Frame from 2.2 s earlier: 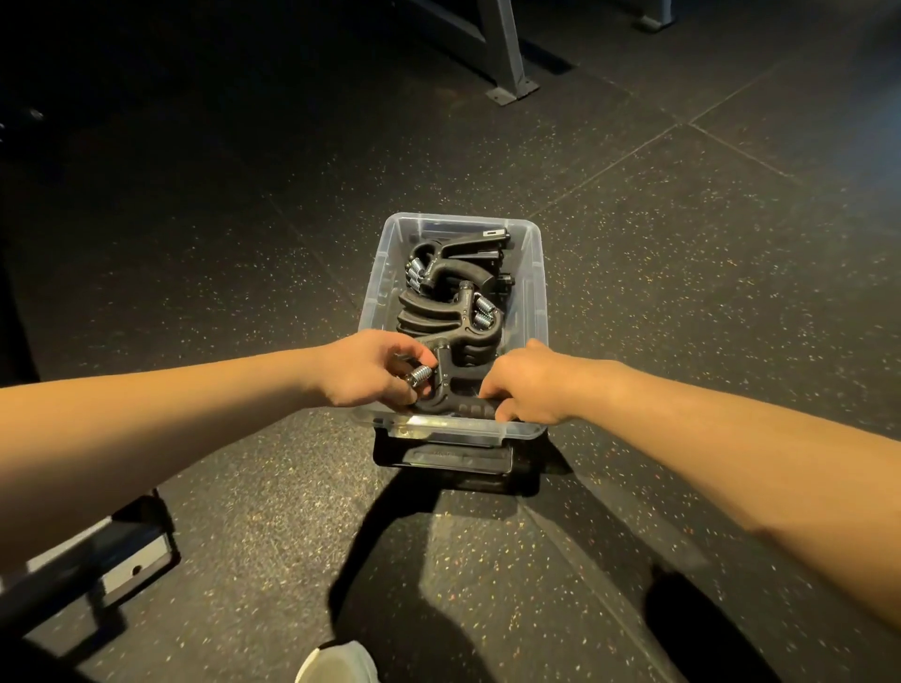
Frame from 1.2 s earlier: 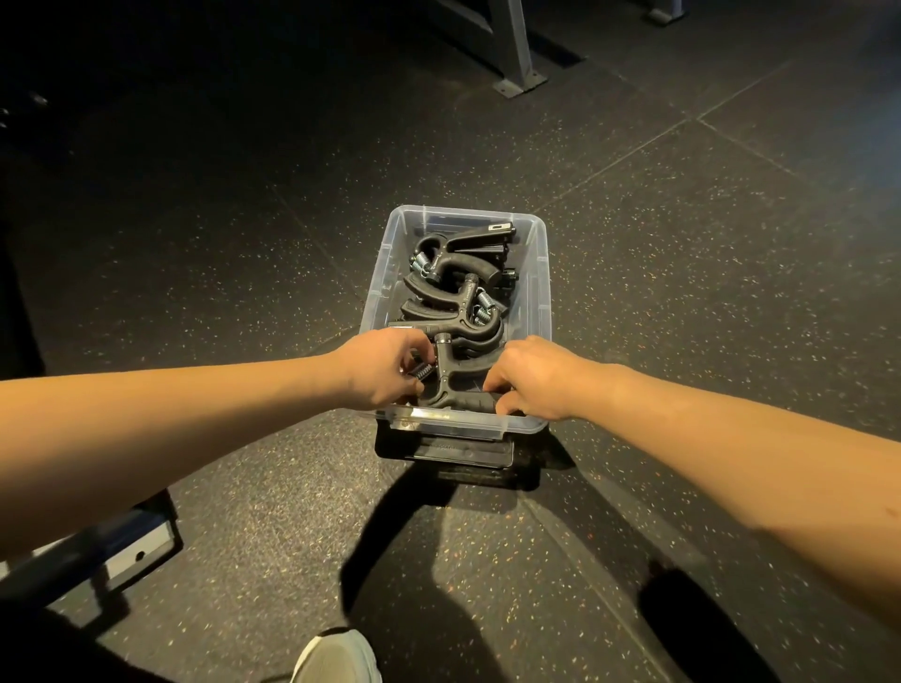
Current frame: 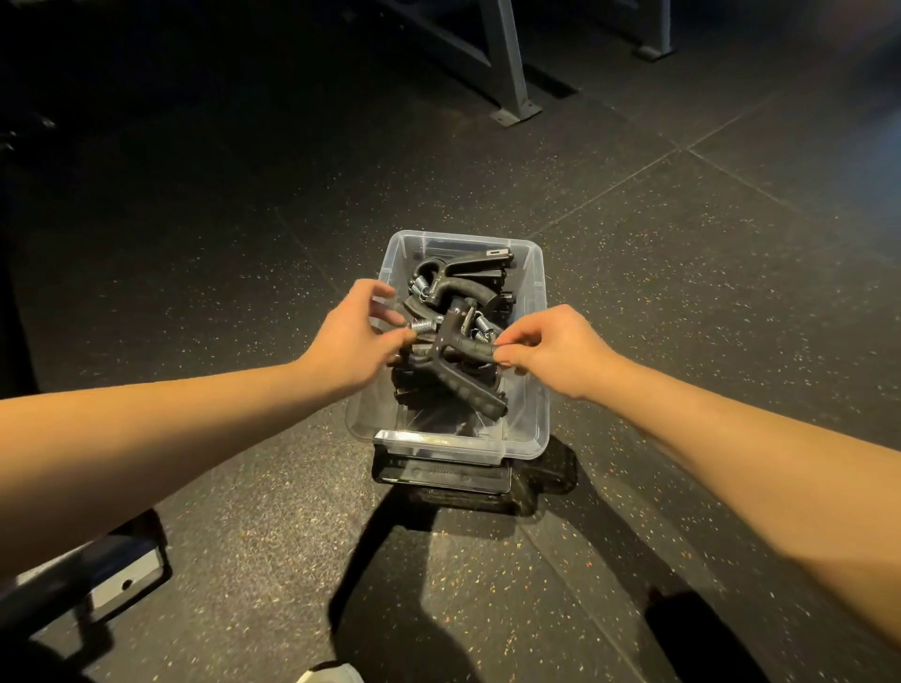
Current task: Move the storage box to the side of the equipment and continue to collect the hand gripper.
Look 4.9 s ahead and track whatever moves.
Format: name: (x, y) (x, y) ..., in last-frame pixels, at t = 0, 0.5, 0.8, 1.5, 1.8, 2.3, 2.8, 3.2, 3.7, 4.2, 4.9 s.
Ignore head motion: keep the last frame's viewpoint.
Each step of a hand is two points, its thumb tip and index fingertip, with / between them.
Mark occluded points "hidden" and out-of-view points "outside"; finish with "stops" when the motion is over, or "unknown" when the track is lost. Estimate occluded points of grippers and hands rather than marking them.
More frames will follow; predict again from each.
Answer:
black hand gripper: (453, 352) (453, 308) (453, 292) (454, 258) (451, 260) (450, 253) (454, 314) (451, 398) (447, 409) (446, 416) (443, 418)
left hand: (412, 334)/(401, 298) (440, 323)/(433, 337) (439, 322)/(436, 324) (445, 268)/(426, 273) (429, 282)/(429, 273) (447, 284)/(425, 265) (421, 331)/(423, 315) (413, 401)/(413, 393) (424, 400)/(413, 387) (413, 384)/(409, 386) (523, 325)/(514, 332)
right hand: (494, 353)/(494, 352) (492, 312)/(487, 316) (489, 285)/(488, 292) (489, 281)/(481, 266) (482, 281)/(473, 267) (490, 264)/(482, 247) (508, 294)/(509, 286) (498, 408)/(491, 399) (486, 396)/(479, 403) (483, 403)/(479, 399) (558, 337)/(558, 333)

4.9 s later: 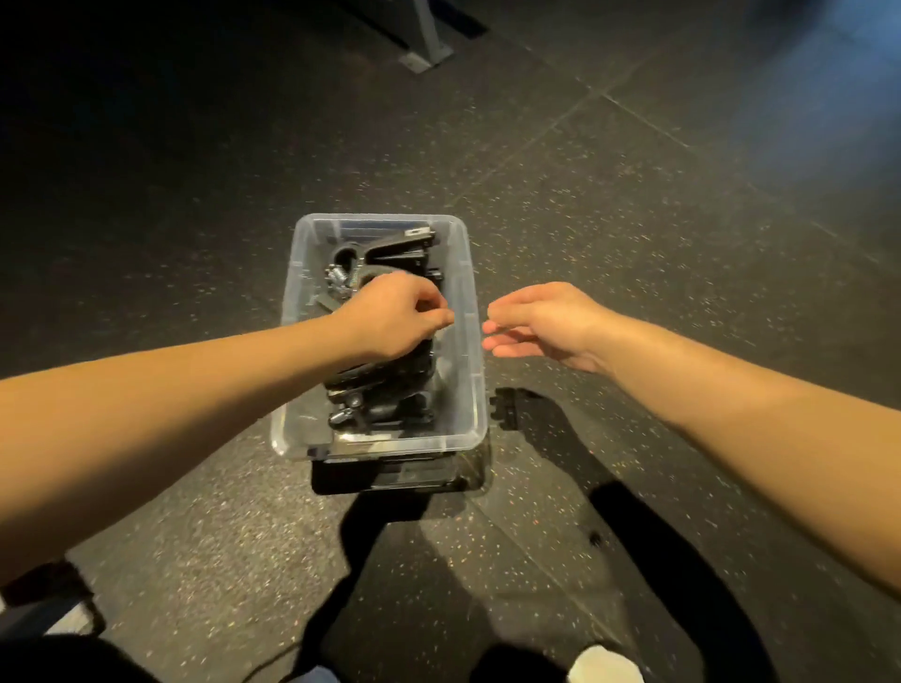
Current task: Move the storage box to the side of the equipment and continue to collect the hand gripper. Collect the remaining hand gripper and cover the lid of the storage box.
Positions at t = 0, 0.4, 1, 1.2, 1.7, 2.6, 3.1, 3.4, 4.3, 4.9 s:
black hand gripper: hidden hidden outside outside outside (898, 593) (661, 332) (499, 293) (375, 324) (378, 323)
left hand: (452, 317)/(444, 323) (635, 429)/(626, 431) outside outside outside (843, 585)/(826, 549) (634, 358)/(598, 345) (471, 331)/(459, 314) (352, 362)/(350, 339) (355, 362)/(347, 324)
right hand: (488, 324)/(488, 320) (672, 466)/(676, 468) outside outside outside outside (710, 351)/(706, 350) (549, 299)/(554, 301) (401, 327)/(421, 317) (400, 338)/(422, 330)

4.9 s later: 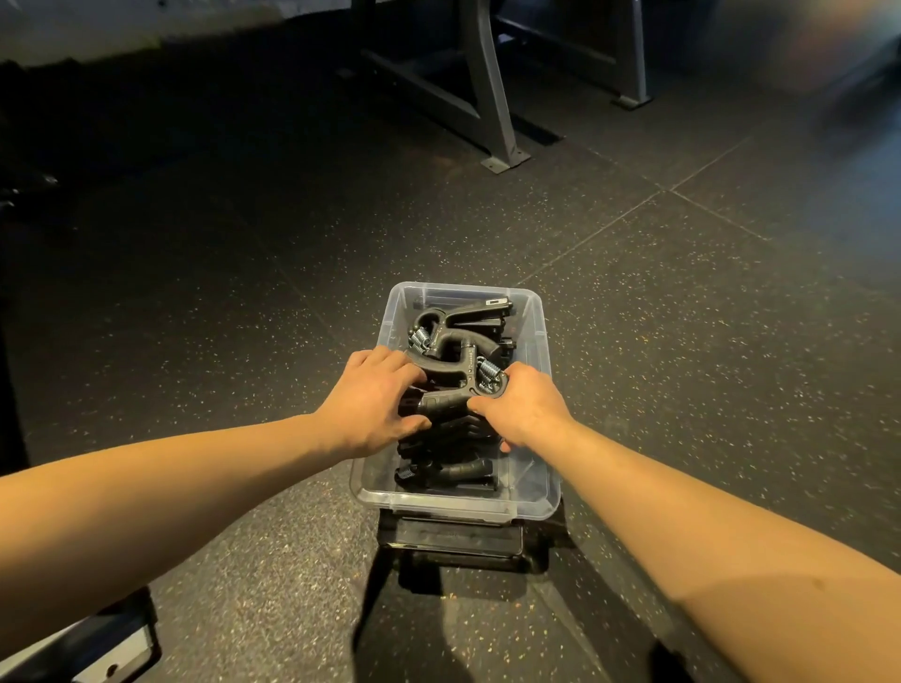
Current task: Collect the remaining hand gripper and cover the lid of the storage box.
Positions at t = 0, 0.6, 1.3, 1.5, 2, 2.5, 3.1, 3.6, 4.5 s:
black hand gripper: (455, 382) (457, 384) (458, 384) (456, 376) (458, 377) (474, 380) hidden hidden hidden
left hand: (430, 416)/(425, 381) (442, 407)/(423, 400) (471, 403)/(460, 332) (470, 397)/(455, 332) (453, 413)/(441, 342) (484, 400)/(488, 351) (812, 586)/(817, 552) outside outside
right hand: (474, 397)/(495, 392) (470, 410)/(495, 361) (477, 331)/(475, 344) (468, 319)/(477, 353) (526, 373)/(505, 346) (563, 377)/(540, 361) (899, 647)/(882, 629) outside outside

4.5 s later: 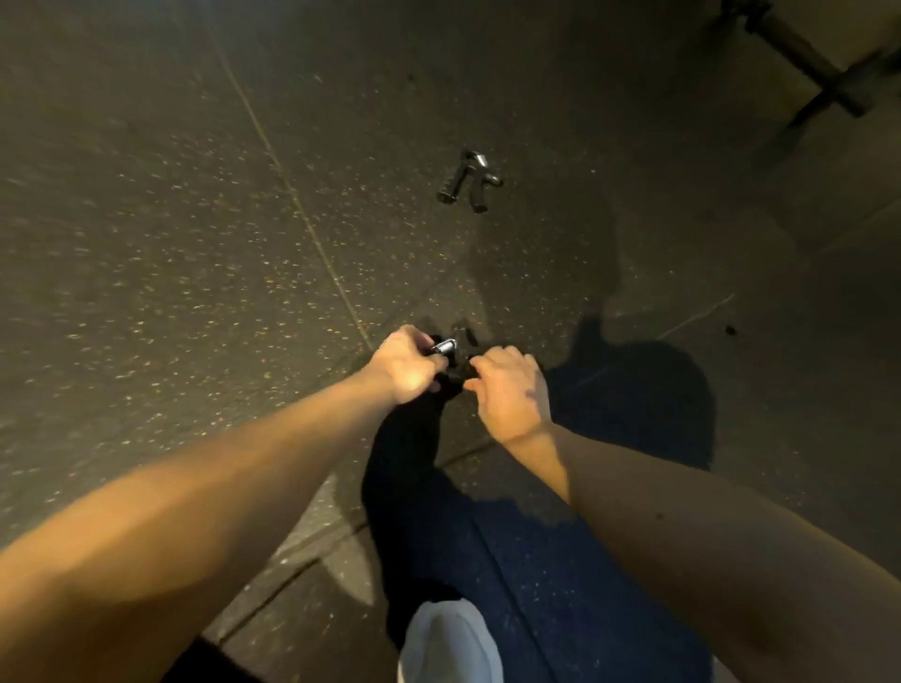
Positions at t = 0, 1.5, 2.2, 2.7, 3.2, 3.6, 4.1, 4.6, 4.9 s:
black hand gripper: (459, 353) hidden hidden outside outside outside outside outside outside

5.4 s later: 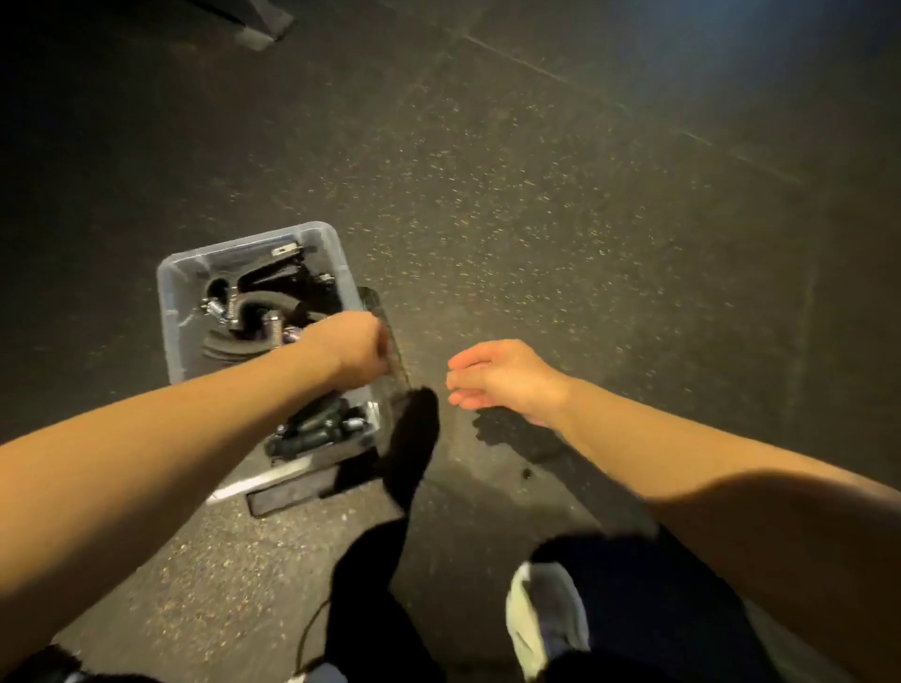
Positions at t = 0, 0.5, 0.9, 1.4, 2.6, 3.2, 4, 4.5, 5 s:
black hand gripper: hidden outside outside outside outside hidden hidden outside (99, 348)
left hand: (391, 361)/(376, 362) outside outside outside outside unknown
right hand: (451, 386)/(453, 374) outside unknown

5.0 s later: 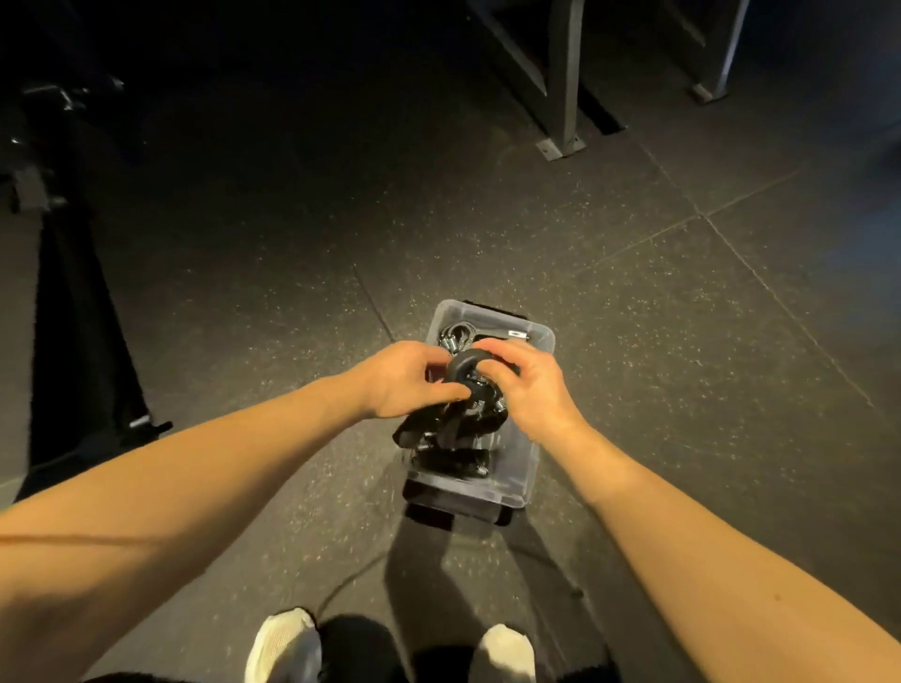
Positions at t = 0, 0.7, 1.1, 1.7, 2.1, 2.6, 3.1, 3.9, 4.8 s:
clear plastic storage box: (477, 404) (477, 404) (477, 404) (477, 404) (477, 404) (477, 404) (474, 403) (434, 422) hidden
black hand gripper: (462, 391) (453, 413) (457, 422) (460, 459) (456, 463) (453, 459) (452, 467) stops
left hand: (470, 388)/(453, 393) (437, 407)/(434, 402) (428, 421)/(431, 413) (451, 449)/(460, 435) (446, 457)/(449, 444) (440, 459)/(439, 449) (421, 415)/(413, 395) (312, 483)/(336, 424) unknown
right hand: (483, 366)/(473, 347) (476, 397)/(479, 372) (475, 443)/(469, 426) (477, 471)/(476, 459) (479, 465)/(469, 460) (472, 478)/(474, 469) (523, 430)/(544, 432) (535, 477)/(522, 438) unknown

